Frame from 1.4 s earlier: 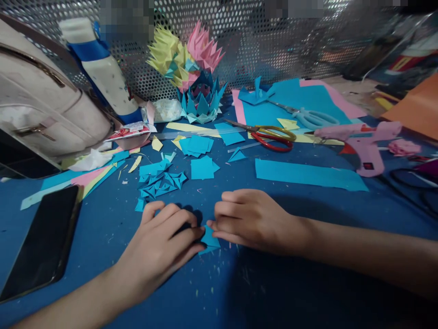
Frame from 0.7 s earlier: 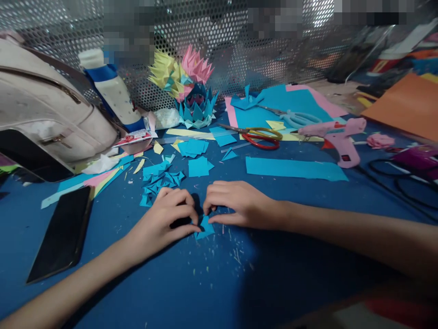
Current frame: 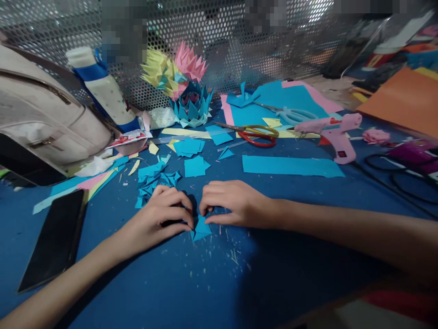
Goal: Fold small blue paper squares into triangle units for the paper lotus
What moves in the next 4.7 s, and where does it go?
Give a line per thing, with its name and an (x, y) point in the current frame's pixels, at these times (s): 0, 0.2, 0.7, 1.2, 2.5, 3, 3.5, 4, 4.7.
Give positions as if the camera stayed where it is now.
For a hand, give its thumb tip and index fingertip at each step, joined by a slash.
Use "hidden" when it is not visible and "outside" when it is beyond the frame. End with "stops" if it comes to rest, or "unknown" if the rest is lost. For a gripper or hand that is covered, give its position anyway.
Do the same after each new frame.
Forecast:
folded blue paper unit: (201, 228) (200, 228) (200, 228) (204, 225) (199, 215) stops
left hand: (193, 225)/(193, 231) (197, 224)/(195, 220) (192, 221)/(189, 223) (201, 220)/(196, 226) (194, 208)/(188, 221) (193, 213)/(187, 222) (193, 214)/(200, 217) (193, 223)/(203, 220) (194, 225)/(198, 219)
right hand: (205, 222)/(204, 216) (205, 223)/(204, 216) (204, 225)/(205, 215) (204, 220)/(208, 218) (202, 216)/(209, 213) (205, 206)/(203, 207) (207, 210)/(208, 213) (210, 213)/(213, 211) (208, 212)/(214, 209)

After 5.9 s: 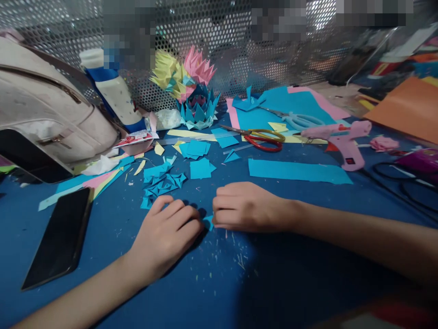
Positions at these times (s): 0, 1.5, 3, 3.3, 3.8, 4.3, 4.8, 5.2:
folded blue paper unit: (209, 222) (209, 218) (209, 214) (210, 213) (210, 215) (211, 225) (203, 224) (203, 231)
left hand: (200, 222)/(202, 228) (194, 244)/(209, 230) (197, 243)/(212, 231) (197, 245)/(212, 231) (191, 246)/(209, 237) (202, 228)/(200, 217) (208, 224)/(209, 228) (208, 226)/(204, 239)
right hand: (214, 223)/(222, 221) (209, 212)/(213, 213) (215, 220)/(221, 220) (219, 220)/(229, 221) (218, 207)/(216, 210) (217, 216)/(219, 217) (213, 232)/(213, 222) (212, 232)/(222, 234)

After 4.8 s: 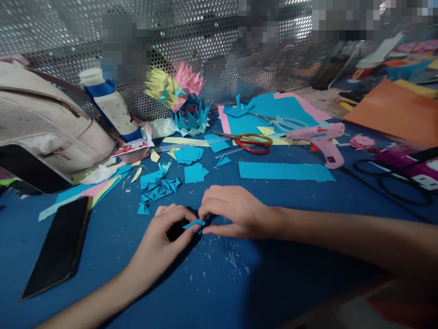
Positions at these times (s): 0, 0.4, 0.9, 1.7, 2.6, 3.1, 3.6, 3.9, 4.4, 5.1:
folded blue paper unit: (195, 224) (196, 231) (190, 203) (196, 213) (196, 215) (193, 210) (194, 218) (194, 219) (182, 194) (173, 197)
left hand: (199, 224)/(201, 228) (200, 226)/(197, 239) (187, 194)/(182, 210) (193, 203)/(188, 222) (194, 207)/(185, 225) (189, 203)/(180, 222) (190, 209)/(167, 230) (189, 212)/(168, 232) (177, 198)/(170, 213) (166, 183)/(160, 190)
right hand: (204, 231)/(204, 222) (203, 231)/(214, 234) (184, 200)/(199, 204) (195, 213)/(218, 205) (195, 215)/(218, 208) (191, 207)/(214, 209) (193, 208)/(218, 218) (194, 213)/(215, 222) (198, 216)/(218, 223) (202, 256)/(219, 242)

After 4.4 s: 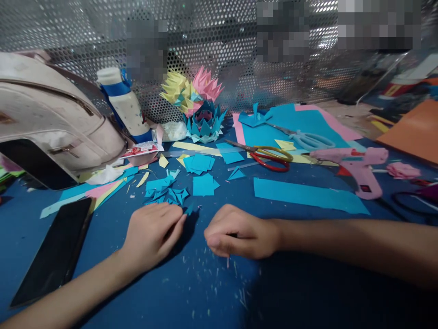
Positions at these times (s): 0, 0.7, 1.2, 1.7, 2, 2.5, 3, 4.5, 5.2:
folded blue paper unit: (190, 210) (179, 210) stops
small blue paper square: (203, 186) (203, 186) (204, 185) (205, 211) (206, 254) (215, 256) (214, 260) (222, 272) (222, 271)
left hand: (184, 216)/(175, 232) (173, 196)/(166, 201) (206, 185)/(203, 177) (201, 212)/(193, 212) (200, 250)/(195, 246) (202, 240)/(200, 247) (193, 260)/(211, 255) (217, 278)/(218, 267) (208, 281)/(218, 277)
right hand: (210, 249)/(231, 257) (209, 296)/(229, 276) (208, 299)/(226, 277) (207, 245)/(216, 248) (204, 241)/(211, 236) (221, 244)/(217, 244) (232, 263)/(216, 264) (239, 274)/(222, 268) (246, 277)/(224, 272)

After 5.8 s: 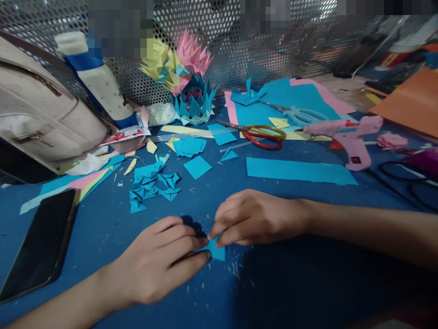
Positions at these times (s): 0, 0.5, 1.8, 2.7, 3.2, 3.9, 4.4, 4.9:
small blue paper square: (215, 249) (216, 250) (214, 249) (215, 249) (218, 248) (221, 245) (223, 240) (218, 241)
left hand: (203, 258)/(212, 256) (202, 260)/(211, 258) (192, 300)/(199, 269) (197, 292)/(203, 264) (208, 284)/(218, 258) (213, 281)/(220, 256) (214, 282)/(230, 244) (210, 237)/(213, 222)
right hand: (242, 250)/(218, 249) (242, 250)/(222, 251) (245, 250)/(223, 252) (244, 250)/(225, 253) (242, 252)/(222, 251) (227, 202)/(219, 213) (227, 211)/(220, 220) (219, 237)/(220, 227)

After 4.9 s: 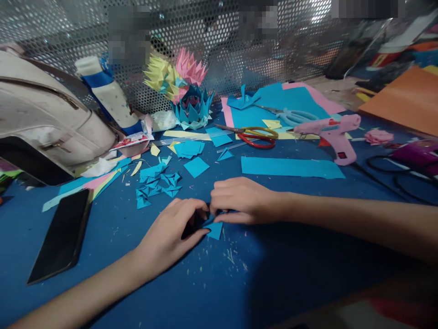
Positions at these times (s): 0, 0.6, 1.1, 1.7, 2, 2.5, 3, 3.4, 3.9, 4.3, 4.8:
small blue paper square: (214, 228) (208, 224) (206, 218) (207, 219) (208, 218) (209, 219) (209, 219) (210, 218) (209, 218) (204, 218) (203, 216)
left hand: (207, 226)/(209, 213) (208, 216)/(199, 225) (196, 207)/(200, 211) (194, 226)/(207, 222) (191, 221)/(205, 215) (192, 227)/(206, 219) (194, 231)/(208, 225) (194, 235)/(210, 227) (197, 234)/(209, 226) (190, 261)/(207, 228) (193, 247)/(208, 223)
right hand: (214, 225)/(216, 217) (214, 226)/(234, 218) (215, 206)/(212, 207) (217, 214)/(208, 216) (216, 212)/(206, 212) (216, 210)/(209, 213) (217, 211)/(207, 213) (218, 211)/(207, 214) (218, 211)/(208, 214) (216, 218)/(208, 216) (223, 209)/(218, 208)

